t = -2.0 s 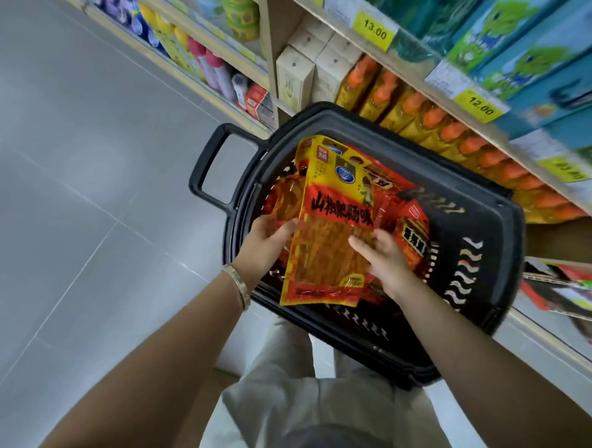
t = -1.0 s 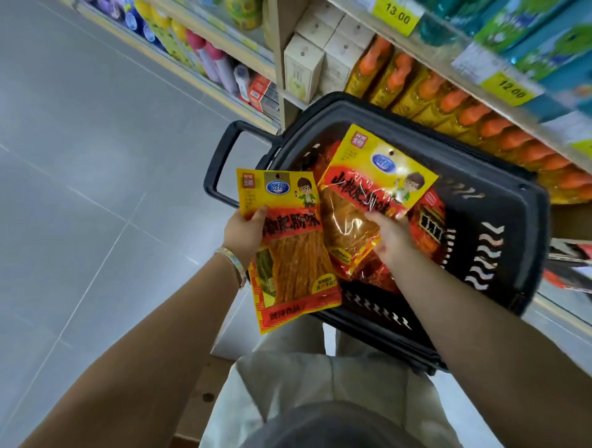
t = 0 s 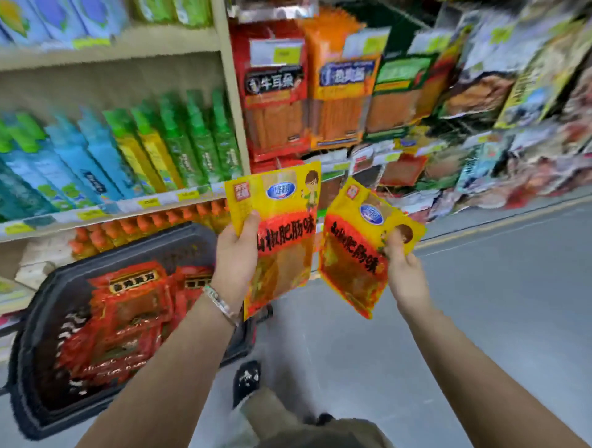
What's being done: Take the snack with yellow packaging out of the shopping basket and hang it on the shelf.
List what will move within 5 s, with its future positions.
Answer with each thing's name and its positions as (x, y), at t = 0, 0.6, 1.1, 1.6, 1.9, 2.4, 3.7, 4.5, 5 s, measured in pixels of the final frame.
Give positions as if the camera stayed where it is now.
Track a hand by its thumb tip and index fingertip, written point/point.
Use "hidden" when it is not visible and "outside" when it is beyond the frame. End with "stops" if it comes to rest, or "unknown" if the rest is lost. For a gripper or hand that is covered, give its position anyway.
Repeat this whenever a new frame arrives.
yellow snack packet: (278, 236) (430, 40) outside outside outside outside outside outside outside
yellow snack packet: (364, 248) (525, 67) outside outside outside outside outside hidden hidden
left hand: (255, 211)/(268, 219) outside outside outside outside outside outside outside (473, 3)/outside
right hand: (392, 230)/(371, 243) (575, 13)/(561, 42) outside outside outside outside outside outside (483, 7)/(477, 0)

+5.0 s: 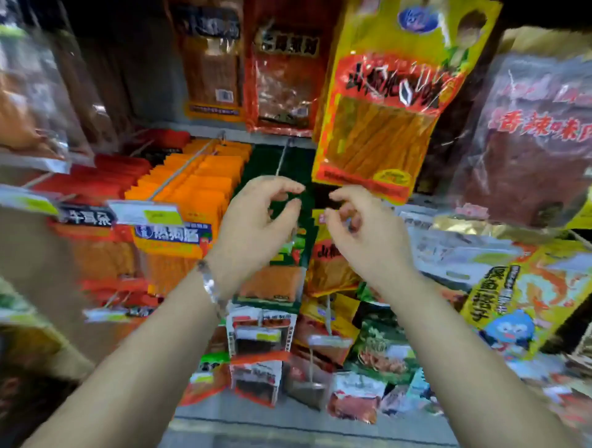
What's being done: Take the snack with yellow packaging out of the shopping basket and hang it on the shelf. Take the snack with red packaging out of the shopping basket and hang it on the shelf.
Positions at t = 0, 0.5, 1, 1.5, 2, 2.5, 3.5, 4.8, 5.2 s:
left hand: (298, 201)/(308, 188) outside outside outside outside outside outside outside outside
right hand: (326, 209)/(326, 194) outside outside outside outside outside outside/(1, 433) outside (22, 421)/(43, 424)

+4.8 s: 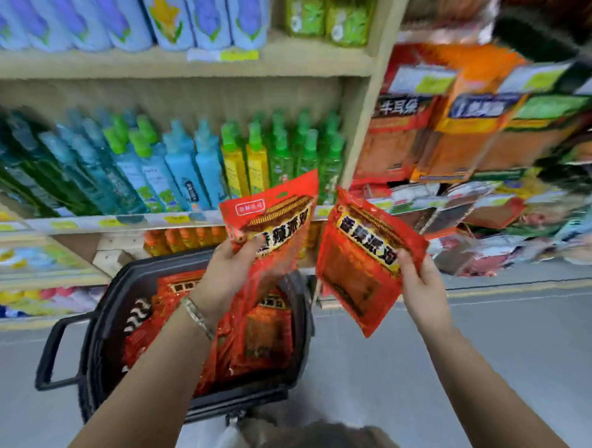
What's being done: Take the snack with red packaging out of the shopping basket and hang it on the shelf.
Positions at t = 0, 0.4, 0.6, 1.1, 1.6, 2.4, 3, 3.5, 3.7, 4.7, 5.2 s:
red snack packet: (270, 242) (494, 190) (581, 122) outside outside outside outside outside outside outside outside
red snack packet: (366, 260) outside outside outside outside outside hidden hidden hidden hidden hidden
left hand: (260, 234)/(264, 235) (472, 132)/(461, 144) (555, 60)/(557, 60) outside outside outside outside outside outside outside outside
right hand: (399, 249)/(390, 250) outside outside outside outside outside outside outside outside outside outside

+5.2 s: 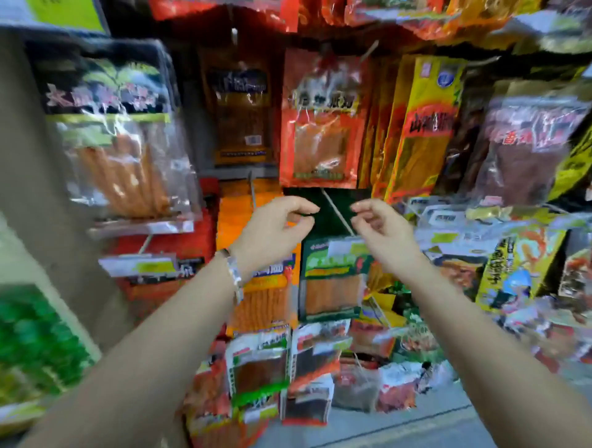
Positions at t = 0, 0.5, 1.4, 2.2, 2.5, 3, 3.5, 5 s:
left hand: (309, 218)/(319, 210) outside outside outside outside outside outside (44, 433)/outside
right hand: (354, 221)/(349, 211) outside outside outside outside outside outside outside

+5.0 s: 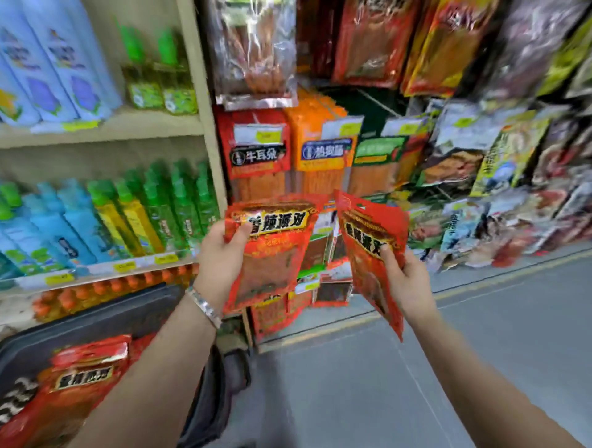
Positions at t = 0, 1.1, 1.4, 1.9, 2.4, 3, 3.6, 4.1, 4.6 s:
red snack packet: (271, 251) (338, 83) (333, 82) (333, 82) (369, 83) (363, 72) (363, 66) (351, 77) (347, 60)
red snack packet: (373, 259) (438, 30) (433, 29) outside hidden hidden hidden hidden hidden
left hand: (248, 222)/(249, 234) outside/(355, 12) outside/(361, 13) outside/(375, 10) outside outside outside outside (374, 74)/(382, 30)
right hand: (383, 244)/(378, 260) outside outside outside outside outside outside outside (407, 60)/(414, 29)

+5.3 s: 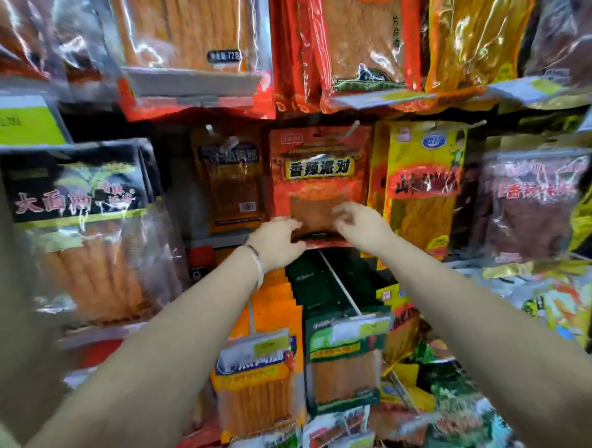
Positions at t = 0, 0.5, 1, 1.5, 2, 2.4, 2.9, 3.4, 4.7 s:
left hand: (304, 240)/(298, 217) outside unknown
right hand: (336, 221)/(333, 209) outside outside outside outside outside outside outside outside

